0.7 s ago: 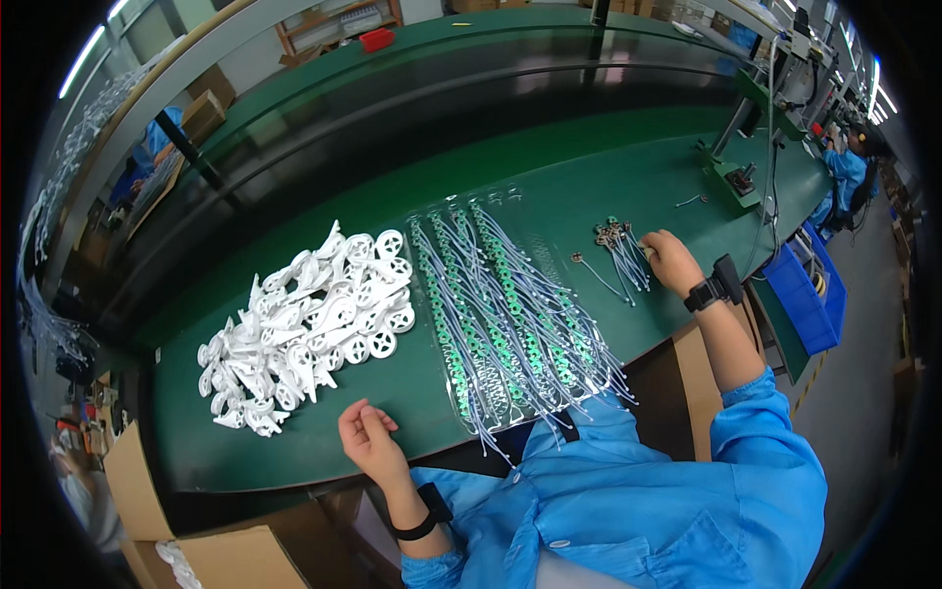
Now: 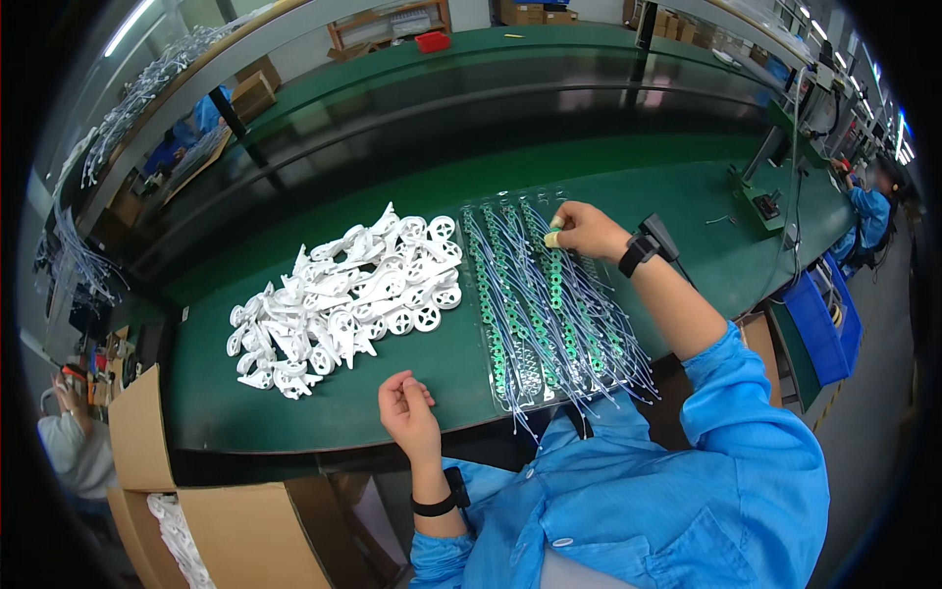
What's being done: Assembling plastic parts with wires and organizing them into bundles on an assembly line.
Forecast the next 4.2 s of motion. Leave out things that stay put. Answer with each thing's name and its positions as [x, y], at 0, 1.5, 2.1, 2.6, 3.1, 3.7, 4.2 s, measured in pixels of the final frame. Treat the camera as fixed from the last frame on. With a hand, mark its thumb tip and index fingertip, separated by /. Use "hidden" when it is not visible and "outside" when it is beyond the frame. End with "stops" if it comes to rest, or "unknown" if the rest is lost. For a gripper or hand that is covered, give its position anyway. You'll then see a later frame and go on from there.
strip of small circuit boards with blue-white wires: [583, 294] [541, 409] [538, 409] [537, 403] [538, 394] [556, 392] [567, 407]
left hand: [409, 379]/[410, 375] [514, 409]/[509, 376] [543, 405]/[518, 379] [537, 394]/[529, 380] [550, 387]/[547, 379] [558, 379]/[548, 360] [553, 382]/[544, 363]
right hand: [552, 242]/[560, 232] [577, 394]/[574, 380] [569, 411]/[561, 394] [563, 412]/[564, 398] [566, 399]/[567, 389] [582, 396]/[581, 390] [574, 401]/[573, 391]

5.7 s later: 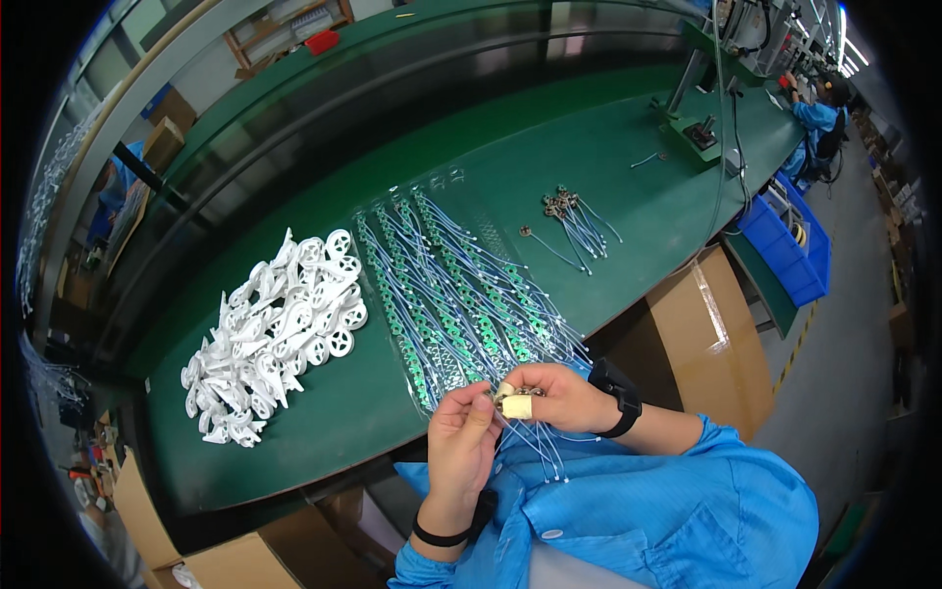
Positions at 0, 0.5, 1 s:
strip of small circuit boards with blue-white wires: [524, 414] [535, 417] [593, 273]
left hand: [476, 398]/[481, 385] [519, 398]/[510, 373] [388, 402]/[390, 383]
right hand: [510, 407]/[498, 401] [525, 384]/[508, 386] [581, 251]/[577, 249]

